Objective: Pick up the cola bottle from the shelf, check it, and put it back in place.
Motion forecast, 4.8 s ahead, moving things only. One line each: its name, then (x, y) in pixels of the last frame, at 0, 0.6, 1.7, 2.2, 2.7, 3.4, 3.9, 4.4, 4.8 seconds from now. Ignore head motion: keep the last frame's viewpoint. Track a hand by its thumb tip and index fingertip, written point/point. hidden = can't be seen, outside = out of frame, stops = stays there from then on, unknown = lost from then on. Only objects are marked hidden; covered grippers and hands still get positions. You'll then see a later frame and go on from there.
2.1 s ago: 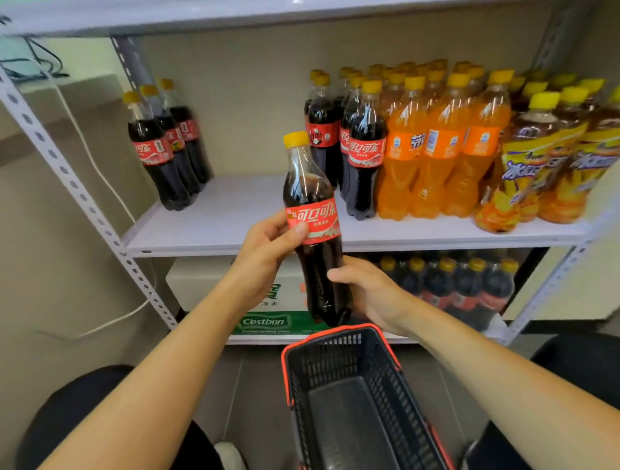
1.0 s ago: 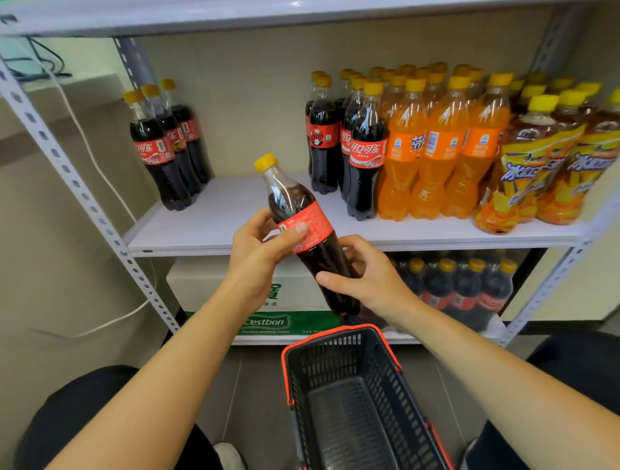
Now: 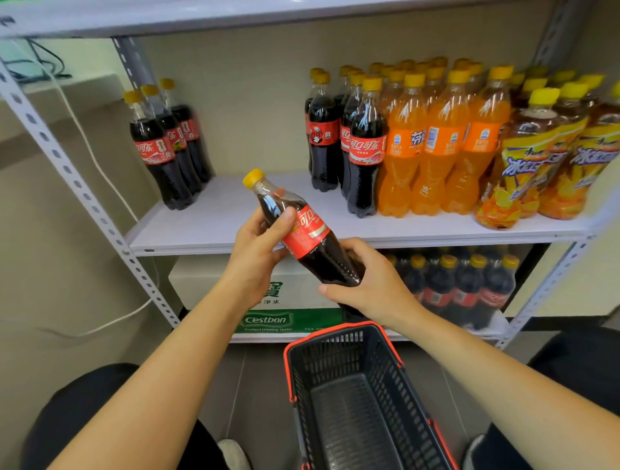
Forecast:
cola bottle with red label and yellow cap: (310, 242) (324, 260) (331, 270) (373, 228) (407, 241) (420, 233) (398, 217) (285, 197) (178, 168)
left hand: (296, 209)/(294, 196) (288, 205)/(277, 173) (314, 235)/(304, 201) (329, 265)/(330, 233) (381, 287)/(369, 222) (364, 266)/(369, 224) (385, 294)/(368, 243) (309, 249)/(292, 234) (214, 209)/(188, 199)
right hand: (320, 290)/(329, 252) (326, 293)/(331, 255) (326, 297)/(333, 251) (349, 251)/(356, 234) (416, 221)/(383, 225) (431, 213)/(394, 220) (376, 242)/(383, 223) (350, 204)/(368, 191) (340, 189)/(378, 178)

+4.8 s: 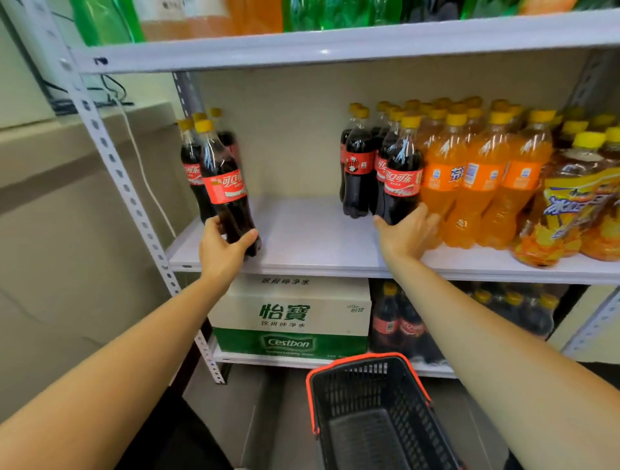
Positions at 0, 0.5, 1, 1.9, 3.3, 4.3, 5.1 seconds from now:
cola bottle with red label and yellow cap: (228, 192) (180, 192) (184, 187) (191, 190) stops
cola bottle with red label and yellow cap: (401, 182) (341, 192) (297, 213) (329, 267) (345, 269) (352, 274) (386, 295)
left hand: (254, 231)/(230, 220) (206, 227)/(180, 215) (219, 230)/(187, 211) (336, 254)/(315, 242) (344, 252)/(338, 240) (345, 249)/(345, 244) (356, 268)/(353, 237)
right hand: (375, 218)/(413, 209) (328, 225)/(346, 211) (297, 238)/(295, 229) (332, 287)/(332, 276) (367, 291)/(358, 287) (369, 306)/(370, 288) (371, 317)/(384, 271)

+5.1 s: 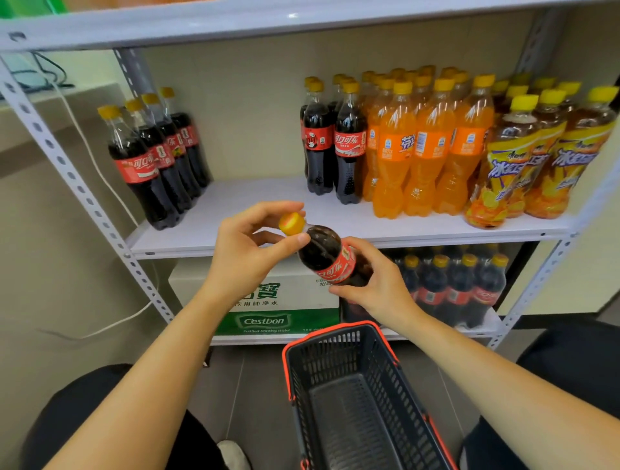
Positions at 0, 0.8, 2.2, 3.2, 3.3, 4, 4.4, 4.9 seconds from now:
cola bottle with red label and yellow cap: (335, 262) (347, 253) (383, 226) (386, 227) (389, 226) (325, 212) (214, 192) (124, 190)
left hand: (305, 238)/(301, 208) (285, 226)/(296, 212) (342, 264)/(333, 238) (328, 261)/(327, 229) (332, 265)/(328, 233) (337, 272)/(321, 245) (244, 238)/(225, 222) (160, 222)/(133, 212)
right hand: (329, 286)/(338, 241) (338, 279)/(351, 233) (375, 227)/(364, 222) (388, 215)/(366, 220) (384, 218)/(371, 217) (315, 241)/(325, 208) (271, 245)/(268, 224) (247, 245)/(241, 233)

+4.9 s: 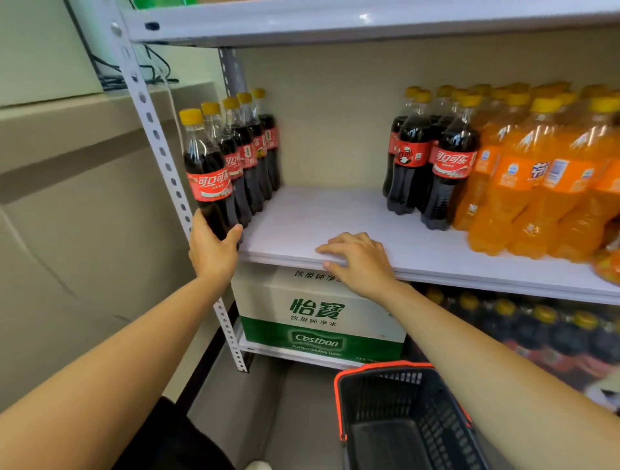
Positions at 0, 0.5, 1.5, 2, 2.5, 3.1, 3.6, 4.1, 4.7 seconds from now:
cola bottle with red label and yellow cap: (211, 187) (214, 179) (214, 181) (275, 175) (291, 148) (291, 144) (300, 142) stops
cola bottle with cartoon on red label: (412, 154) (412, 154) (399, 156) (366, 162) (367, 162) (368, 161) (388, 180) (427, 251) (429, 260)
left hand: (239, 223)/(215, 210) (237, 223)/(210, 211) (241, 223)/(194, 203) (287, 221)/(260, 196) (304, 183)/(283, 169) (305, 183)/(286, 174) (371, 166)/(357, 156) (409, 202)/(419, 226) (430, 237)/(409, 219)
right hand: (322, 260)/(316, 246) (321, 257)/(316, 247) (381, 189)/(411, 180) (351, 198)/(366, 183) (352, 200)/(364, 181) (353, 200)/(363, 182) (372, 222)/(379, 203) (416, 286)/(405, 267) (408, 296)/(421, 270)

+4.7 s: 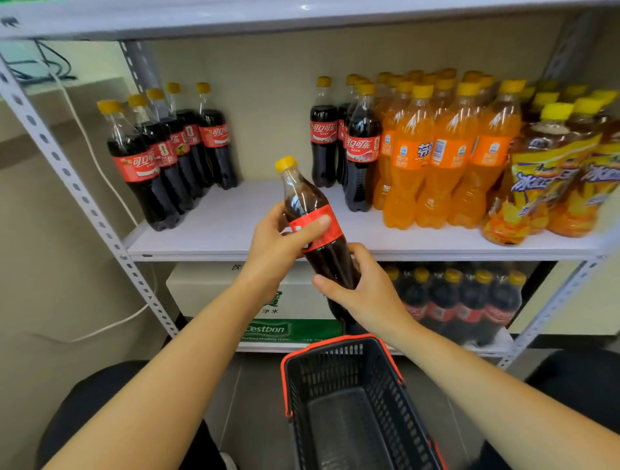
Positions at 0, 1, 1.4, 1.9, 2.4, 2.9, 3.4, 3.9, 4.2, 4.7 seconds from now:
cola bottle with cartoon on red label: (322, 240) (326, 235) (332, 246) (342, 256) (351, 267) (368, 278) (376, 284) (372, 287) (414, 245) (432, 246)
left hand: (326, 219)/(313, 204) (316, 210)/(318, 201) (322, 216)/(324, 207) (328, 226)/(328, 208) (329, 235)/(331, 200) (338, 255)/(327, 252) (328, 250)/(345, 241) (327, 238)/(334, 214) (370, 290)/(363, 261) (386, 296)/(373, 236)
right hand: (313, 275)/(328, 250) (335, 250)/(331, 249) (324, 269)/(334, 263) (321, 287)/(337, 257) (333, 287)/(344, 245) (350, 301)/(359, 249) (354, 308)/(365, 250) (357, 304)/(360, 257) (399, 245)/(400, 225) (440, 220)/(414, 227)

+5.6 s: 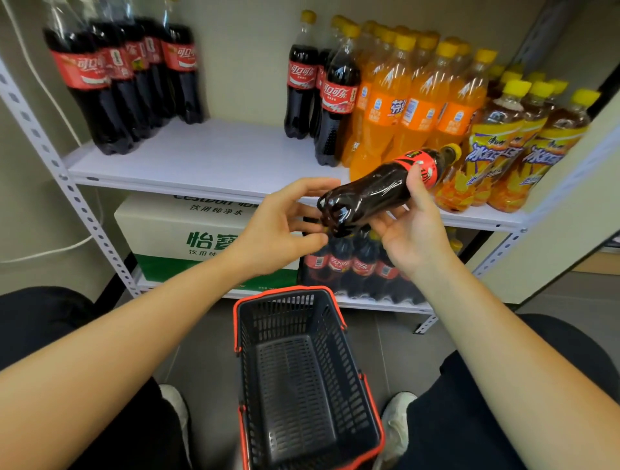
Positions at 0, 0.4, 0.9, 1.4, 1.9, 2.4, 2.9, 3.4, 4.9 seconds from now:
cola bottle with cartoon on red label: (387, 188) (360, 170) (253, 101) (181, 69) (177, 69) (176, 67) (176, 58) stops
cola bottle with red label and yellow cap: (338, 97) (338, 97) (338, 97) (318, 97) (279, 98) (280, 100) (287, 132) (293, 176) (292, 182)
left hand: (322, 236)/(336, 184) (342, 233)/(332, 191) (264, 163)/(246, 140) (199, 121)/(179, 99) (198, 112)/(173, 98) (199, 122)/(167, 109) (290, 123)/(281, 110) (289, 167)/(287, 155) (288, 183)/(276, 142)
right hand: (406, 168)/(382, 177) (347, 172)/(353, 166) (312, 138)/(335, 134) (303, 129)/(330, 126) (267, 133)/(278, 121) (267, 136)/(276, 120) (278, 174)/(294, 161) (285, 216)/(300, 199) (303, 214)/(289, 209)

